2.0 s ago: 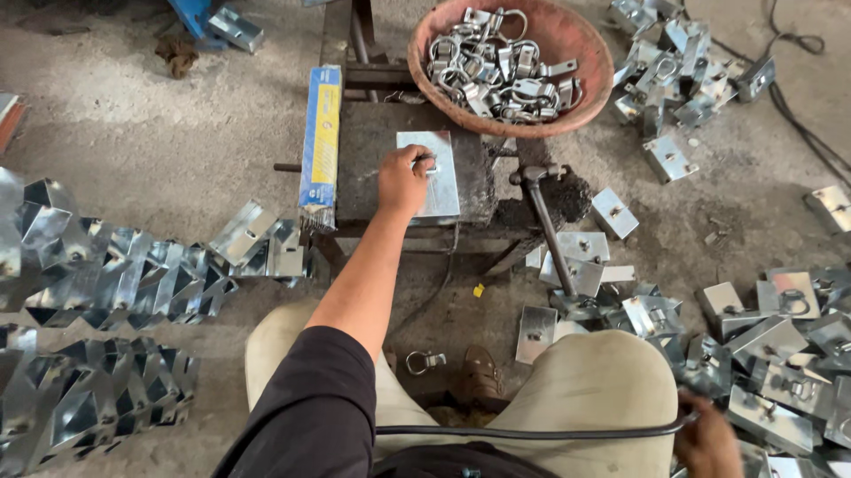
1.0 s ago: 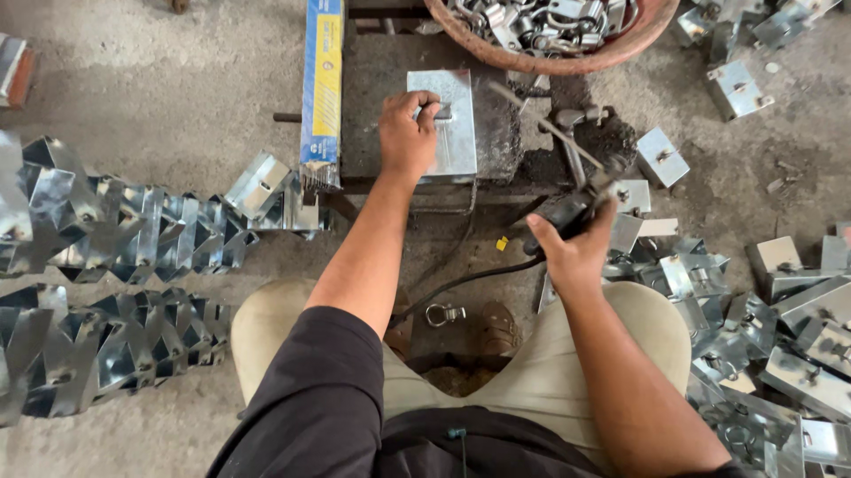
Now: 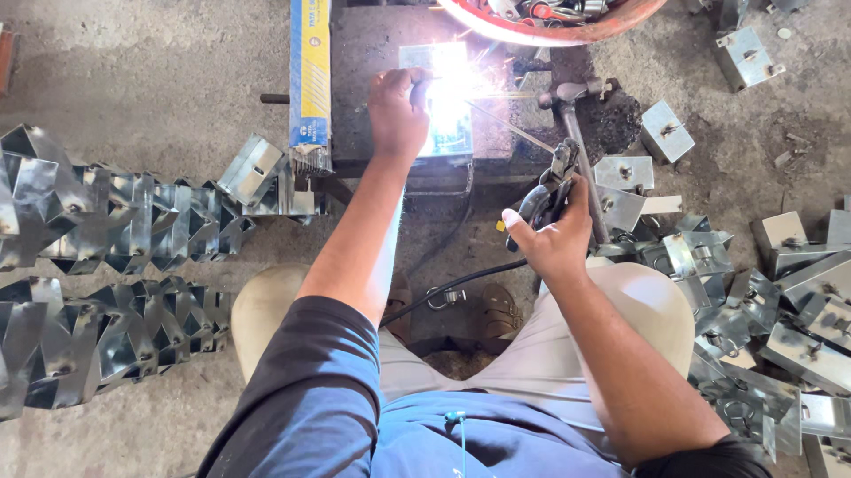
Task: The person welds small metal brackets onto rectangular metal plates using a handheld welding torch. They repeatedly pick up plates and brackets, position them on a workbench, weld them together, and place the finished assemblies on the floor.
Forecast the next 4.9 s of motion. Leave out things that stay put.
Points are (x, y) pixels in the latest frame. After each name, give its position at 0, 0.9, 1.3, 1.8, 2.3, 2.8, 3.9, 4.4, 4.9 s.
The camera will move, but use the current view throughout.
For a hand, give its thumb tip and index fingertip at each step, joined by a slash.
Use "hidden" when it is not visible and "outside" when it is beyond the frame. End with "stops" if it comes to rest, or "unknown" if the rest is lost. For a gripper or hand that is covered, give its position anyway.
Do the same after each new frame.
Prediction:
black welding electrode holder with rod: (545, 197) (548, 190) (556, 185) (580, 191) (590, 194) (630, 196) (572, 208) stops
rectangular slotted metal plate: (437, 101) (437, 101) (437, 101) (443, 108) (435, 121) (432, 125) (446, 128) (452, 122) (449, 121)
small metal bracket with ring: (436, 93) (437, 85) (438, 86) (444, 96) (435, 106) (426, 117) (443, 127) hidden hidden
left hand: (425, 84)/(429, 78) (421, 73)/(425, 68) (430, 75)/(428, 73) (412, 84)/(402, 68) (474, 171)/(404, 136) (380, 181)/(459, 169) (392, 182)/(385, 97) (394, 177)/(388, 99) (395, 175)/(386, 92)
right hand: (510, 212)/(547, 188) (510, 209)/(548, 178) (516, 203)/(562, 163) (544, 194)/(584, 172) (552, 199)/(594, 176) (593, 201)/(643, 179) (540, 214)/(592, 178) (543, 215)/(578, 189) (539, 215)/(568, 196)

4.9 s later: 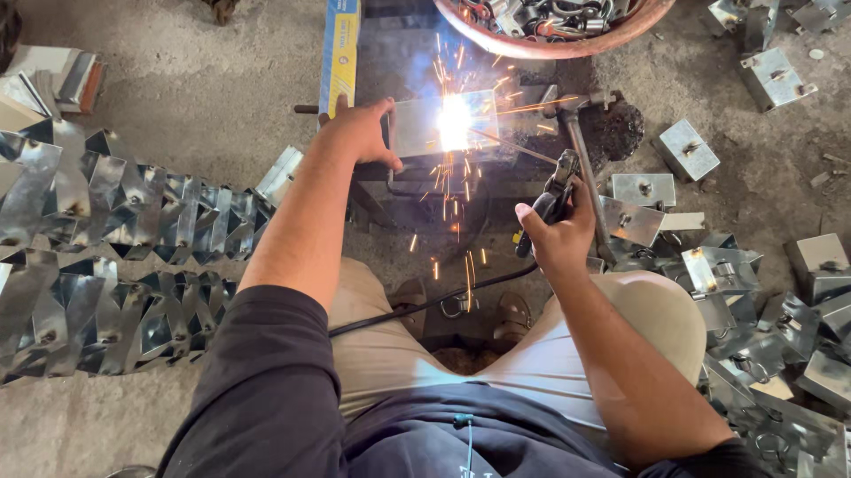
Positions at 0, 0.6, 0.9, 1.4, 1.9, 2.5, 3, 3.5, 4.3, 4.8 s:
black welding electrode holder with rod: (552, 198) (553, 196) (552, 196) (583, 193) (479, 237) (459, 229) (457, 229) (454, 224) (509, 197) (795, 328)
left hand: (395, 174)/(389, 101) (397, 172)/(389, 101) (396, 173)/(387, 102) (447, 176)/(430, 136) (488, 275)/(490, 260) (495, 260)/(505, 245) (494, 267)/(504, 249) (492, 265)/(508, 255) (496, 263)/(500, 233) (418, 154)/(377, 75)
right hand: (522, 206)/(549, 188) (521, 206)/(550, 182) (520, 207)/(548, 183) (561, 194)/(590, 168) (441, 255)/(452, 222) (423, 248)/(426, 216) (421, 246)/(425, 212) (421, 244)/(423, 210) (490, 199)/(516, 174) outside/(817, 304)

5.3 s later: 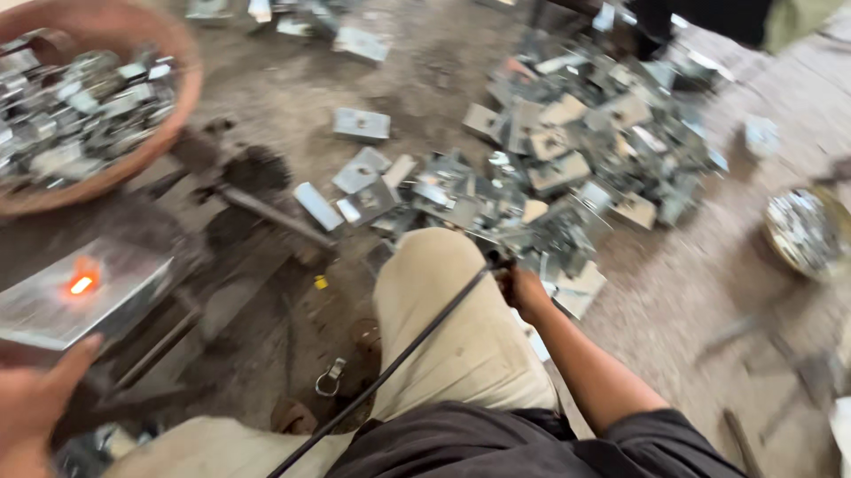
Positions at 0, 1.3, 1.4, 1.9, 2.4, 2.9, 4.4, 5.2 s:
rectangular slotted metal plate: outside outside outside outside outside outside (190, 317) (164, 356)
small metal bracket with ring: hidden hidden hidden hidden hidden hidden (102, 162) (176, 302)
left hand: (107, 343)/(65, 310) outside/(137, 452) outside/(169, 458) outside (145, 448)/(122, 457) outside (89, 175)/(77, 161) (152, 289)/(164, 286)
right hand: (508, 254)/(497, 271) (446, 209)/(447, 216) (414, 213)/(415, 212) (371, 259)/(375, 260) (362, 281)/(375, 275) (341, 279)/(348, 276) (236, 321)/(230, 304) (230, 293)/(227, 245)

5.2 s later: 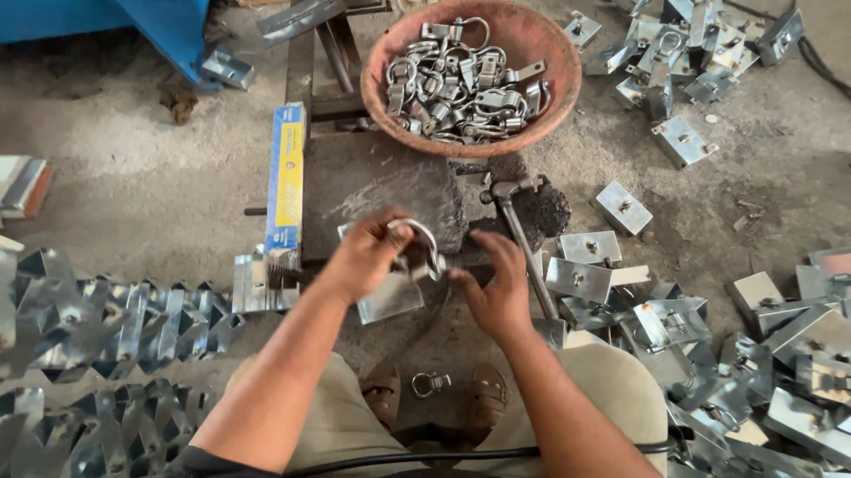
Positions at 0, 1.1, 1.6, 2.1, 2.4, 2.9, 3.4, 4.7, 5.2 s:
black welding electrode holder with rod: hidden hidden hidden hidden hidden hidden (758, 382) (466, 274) (459, 274)
rectangular slotted metal plate: (383, 281) (393, 263) (394, 260) (368, 231) (363, 232) (356, 219) stops
small metal bracket with ring: (418, 248) (395, 247) (394, 245) (387, 233) (383, 225) (376, 212) (373, 203) (364, 212) (365, 208)
ball-peen hammer: (520, 242) (497, 214) (440, 263) (526, 232) (520, 237) (504, 248) stops
left hand: (412, 228)/(418, 230) (387, 222)/(380, 209) (385, 220)/(378, 208) (376, 249)/(367, 245) (390, 256)/(378, 239) (374, 212)/(372, 207) (368, 198)/(363, 195) (357, 204)/(356, 200) (357, 202)/(357, 197)
right hand: (454, 270)/(482, 233) (512, 257)/(516, 259) (474, 287)/(490, 285) (550, 272)/(558, 249) (531, 275)/(550, 248) (722, 378)/(745, 369) (748, 384)/(798, 365) (433, 305)/(470, 258) (425, 304)/(461, 255)

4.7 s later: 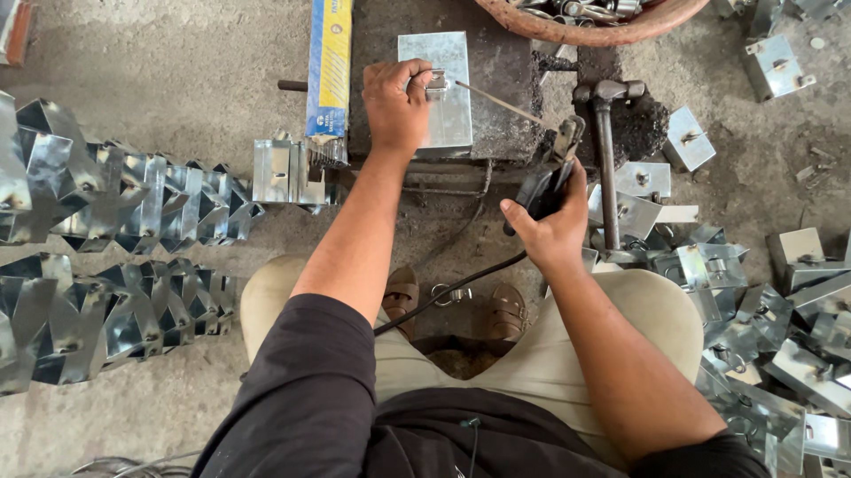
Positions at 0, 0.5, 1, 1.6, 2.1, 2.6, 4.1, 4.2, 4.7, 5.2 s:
black welding electrode holder with rod: (549, 174) (542, 173) (545, 171) (539, 171) (539, 169) (540, 170) (612, 179) (627, 181) (643, 178) (606, 184)
rectangular slotted metal plate: (435, 90) (435, 90) (435, 90) (435, 90) (435, 90) (435, 90) (427, 91) (433, 105) (461, 90) (456, 124)
small metal bracket with ring: (433, 84) (435, 80) (435, 80) (433, 80) (433, 76) (435, 78) (415, 78) (445, 96) (454, 75) (453, 120)
left hand: (427, 72)/(427, 67) (427, 70)/(428, 64) (427, 68)/(428, 64) (422, 69)/(426, 61) (410, 79)/(411, 66) (422, 67)/(424, 61) (440, 130)/(383, 112) (397, 131)/(398, 113) (402, 149)/(452, 135) (396, 173)/(391, 83)
right hand: (506, 204)/(556, 156) (498, 201)/(547, 151) (499, 199)/(543, 155) (498, 198)/(533, 162) (497, 199)/(534, 159) (496, 198)/(542, 150) (580, 184)/(619, 158) (598, 184)/(634, 158) (618, 183)/(646, 158) (567, 191)/(611, 153)

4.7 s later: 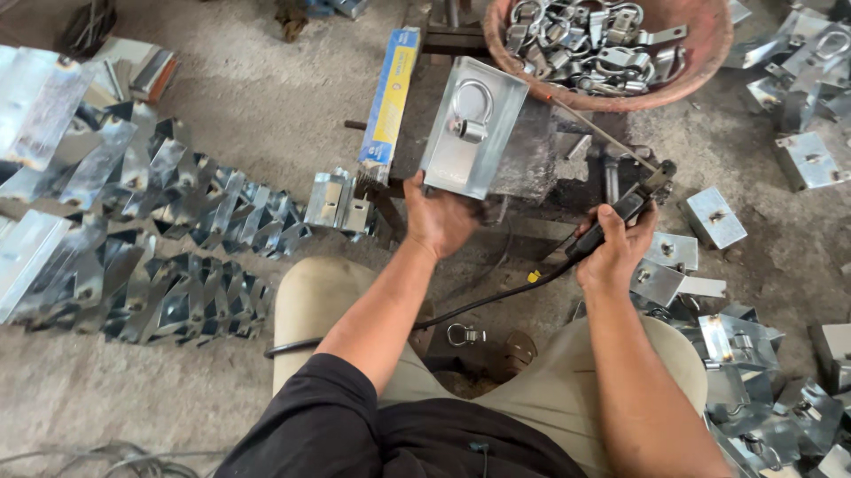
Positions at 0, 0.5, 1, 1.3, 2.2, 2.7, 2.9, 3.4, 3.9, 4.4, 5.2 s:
black welding electrode holder with rod: (628, 208) (594, 211) (564, 217) (564, 218) (564, 214) (560, 212) (565, 205) (511, 238) (455, 233) stops
rectangular slotted metal plate: (473, 129) (470, 159) (473, 156) (475, 156) (473, 153) (471, 152) (472, 147) (475, 156) stops
small metal bracket with ring: (469, 118) (469, 156) (472, 153) hidden hidden hidden hidden (475, 152) (475, 152) hidden hidden
left hand: (423, 173)/(467, 168) (417, 195)/(421, 125) (420, 197)/(423, 125) (422, 196)/(424, 125) (424, 193)/(425, 122) (422, 191)/(423, 121) (421, 189)/(423, 122) (498, 284)/(495, 262) (507, 280)/(519, 268) (504, 280)/(516, 265) (512, 281)/(525, 271)
right hand: (604, 211)/(632, 193) (558, 214)/(599, 186) (538, 221)/(575, 193) (540, 221)/(572, 195) (542, 219)/(570, 194) (536, 217)/(562, 193) (550, 208)/(574, 188) (499, 247)/(532, 214) (424, 246)/(428, 214) stops

